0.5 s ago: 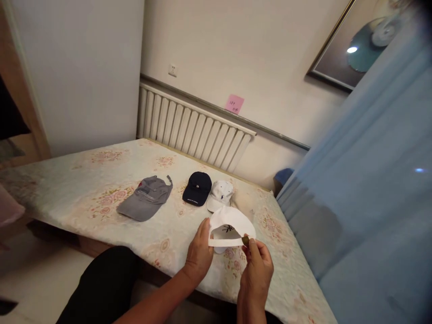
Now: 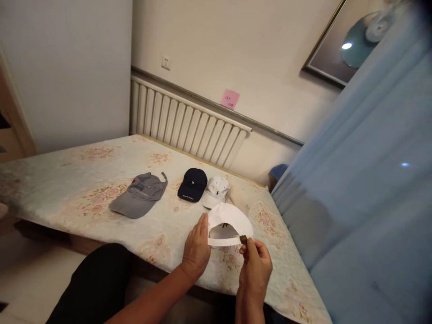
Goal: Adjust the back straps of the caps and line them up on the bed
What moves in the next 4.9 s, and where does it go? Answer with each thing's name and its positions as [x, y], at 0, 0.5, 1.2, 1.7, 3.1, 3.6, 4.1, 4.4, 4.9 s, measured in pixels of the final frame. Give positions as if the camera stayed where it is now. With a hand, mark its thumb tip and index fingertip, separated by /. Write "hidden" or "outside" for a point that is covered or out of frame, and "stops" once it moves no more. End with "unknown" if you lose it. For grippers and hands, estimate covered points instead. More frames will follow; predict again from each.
white cap with black CK logo: [228, 222] [228, 223] [229, 224] [231, 226] [217, 240] [203, 257] [211, 252] [212, 250] [196, 244]
left hand: [204, 232]/[207, 215] [203, 232]/[206, 215] [203, 234]/[207, 216] [205, 237]/[209, 218] [198, 220]/[204, 212] [203, 219]/[201, 219] [187, 270]/[190, 266] [189, 248]/[189, 253] [184, 230]/[182, 231]
right hand: [250, 238]/[250, 242] [251, 238]/[249, 241] [252, 240]/[252, 245] [254, 243]/[253, 247] [242, 227]/[242, 225] [216, 241]/[216, 236] [201, 263]/[199, 254] [197, 265]/[198, 250] [189, 270]/[191, 251]

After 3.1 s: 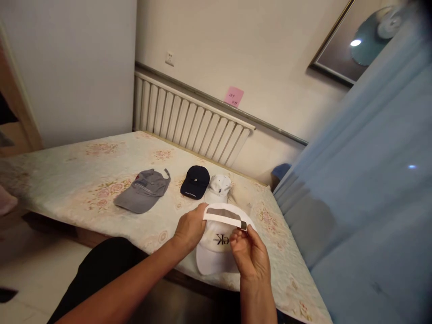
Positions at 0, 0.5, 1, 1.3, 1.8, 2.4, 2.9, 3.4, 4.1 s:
white cap with black CK logo: [221, 237] [206, 253] [213, 248] [215, 247] [198, 240] [194, 240] [206, 229] [202, 221] [201, 220]
left hand: [202, 217]/[207, 209] [206, 216]/[204, 216] [190, 265]/[192, 262] [192, 244]/[192, 249] [187, 226]/[185, 227] [177, 254]/[177, 250] [186, 223]/[184, 226] [197, 240]/[193, 243] [182, 224]/[186, 222]
right hand: [245, 225]/[246, 223] [219, 238]/[218, 233] [203, 259]/[202, 250] [200, 261]/[201, 246] [192, 265]/[194, 247] [191, 266]/[194, 247] [194, 263]/[202, 245] [188, 262]/[197, 242] [181, 262]/[189, 243]

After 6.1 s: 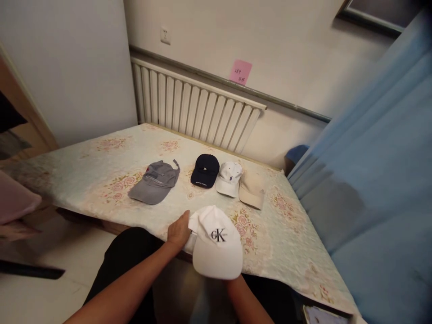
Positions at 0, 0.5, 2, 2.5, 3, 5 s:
white cap with black CK logo: [216, 240] [214, 214] [215, 232] [214, 234] [214, 227] [214, 222]
left hand: [187, 225]/[188, 212] [189, 221]/[191, 219] [188, 221]/[190, 220] [186, 227]/[187, 218] [191, 241]/[198, 231] [202, 236]/[208, 229]

